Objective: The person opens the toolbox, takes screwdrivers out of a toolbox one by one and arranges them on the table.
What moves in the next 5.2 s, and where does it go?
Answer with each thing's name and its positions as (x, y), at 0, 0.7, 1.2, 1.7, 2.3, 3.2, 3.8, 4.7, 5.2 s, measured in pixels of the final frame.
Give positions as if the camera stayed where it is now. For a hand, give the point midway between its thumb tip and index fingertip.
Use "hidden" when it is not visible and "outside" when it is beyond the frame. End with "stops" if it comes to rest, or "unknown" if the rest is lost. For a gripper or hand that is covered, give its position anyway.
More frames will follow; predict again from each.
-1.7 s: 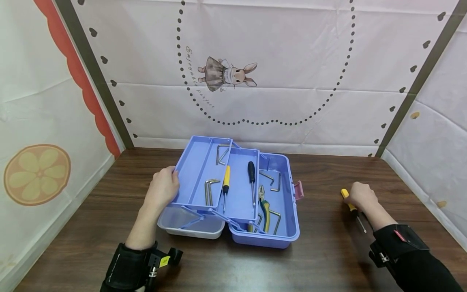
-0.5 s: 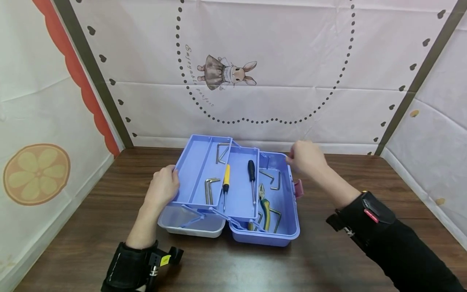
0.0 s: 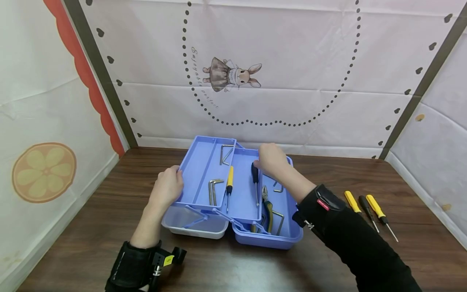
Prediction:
black-handled screwdriver: (256, 183) (257, 183) (256, 183) (255, 183) (253, 174) (318, 157) (344, 195) (347, 213) (349, 215)
right hand: (249, 162) (242, 162) (243, 161) (241, 163) (243, 158) (307, 142) (331, 179) (328, 197) (330, 197)

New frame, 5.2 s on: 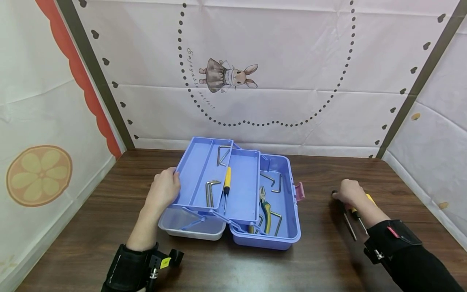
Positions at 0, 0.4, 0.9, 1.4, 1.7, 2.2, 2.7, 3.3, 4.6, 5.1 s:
yellow-handled screwdriver: (227, 190) (227, 190) (227, 190) (227, 190) (227, 190) (226, 190) (233, 189) (243, 186) (327, 190) (330, 204)
right hand: (328, 196) (321, 183) (285, 164) (239, 165) (227, 169) (222, 177) (226, 177) (232, 173) (313, 180) (315, 193)

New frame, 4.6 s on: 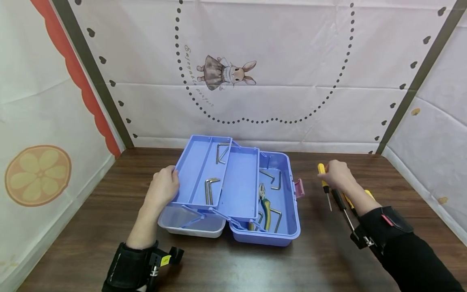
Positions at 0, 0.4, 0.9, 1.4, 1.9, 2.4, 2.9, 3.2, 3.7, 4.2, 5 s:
yellow-handled screwdriver: (325, 187) (328, 202) (328, 205) (325, 201) stops
left hand: (168, 169) (168, 170) (167, 169) (167, 170) (167, 169) (168, 169) (171, 168) (176, 159) (168, 170) (166, 175) (166, 176)
right hand: (312, 177) (314, 190) (314, 194) (311, 186) (285, 201) (281, 207) (281, 208) (283, 209) (281, 208) (279, 208) (250, 177)

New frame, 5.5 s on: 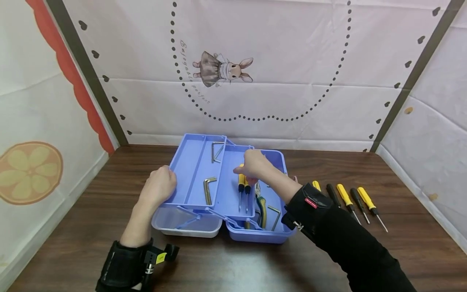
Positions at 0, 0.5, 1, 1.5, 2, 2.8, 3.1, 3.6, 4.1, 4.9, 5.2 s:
yellow-handled screwdriver: (241, 187) (240, 188) (241, 189) (244, 172) (283, 155) (307, 192) (307, 198) stops
yellow-handled screwdriver: (247, 189) (247, 189) (247, 189) (247, 189) (247, 189) (247, 189) (247, 189) (247, 189) (247, 189) (247, 189) (226, 192)
right hand: (230, 172) (226, 175) (226, 173) (233, 160) (269, 145) (295, 179) (294, 185) (295, 187) (294, 167) (223, 168) (219, 174)

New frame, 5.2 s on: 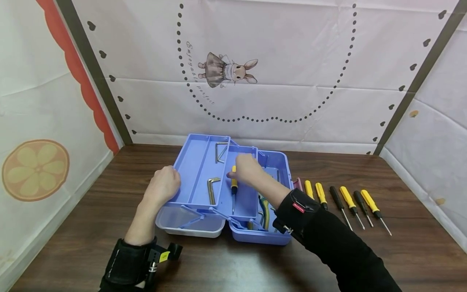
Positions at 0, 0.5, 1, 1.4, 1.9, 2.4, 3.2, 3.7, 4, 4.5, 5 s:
yellow-handled screwdriver: (234, 190) (240, 186) (244, 185) (247, 169) (287, 151) (310, 174) (302, 200) (302, 202) (304, 198) stops
right hand: (223, 174) (225, 174) (228, 172) (236, 157) (276, 141) (299, 163) (295, 185) (295, 192) (296, 180) (295, 189) (280, 209)

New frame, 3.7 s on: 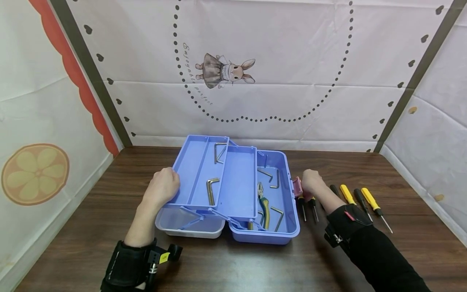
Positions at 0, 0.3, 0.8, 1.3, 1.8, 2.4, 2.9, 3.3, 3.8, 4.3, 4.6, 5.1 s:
blue toolbox with white lid: (236, 191) (235, 191) (236, 192) (235, 192) (236, 192) (236, 192) (235, 191) (237, 189) (244, 185) (252, 184) stops
left hand: (166, 178) (166, 178) (165, 178) (165, 178) (161, 169) (170, 200) (158, 212) (155, 199) (174, 174) (217, 167) (236, 169) (258, 177)
right hand: (295, 192) (295, 180) (295, 189) (279, 208) (279, 208) (279, 207) (278, 207) (278, 207) (278, 207) (279, 208) (280, 205) (274, 174)

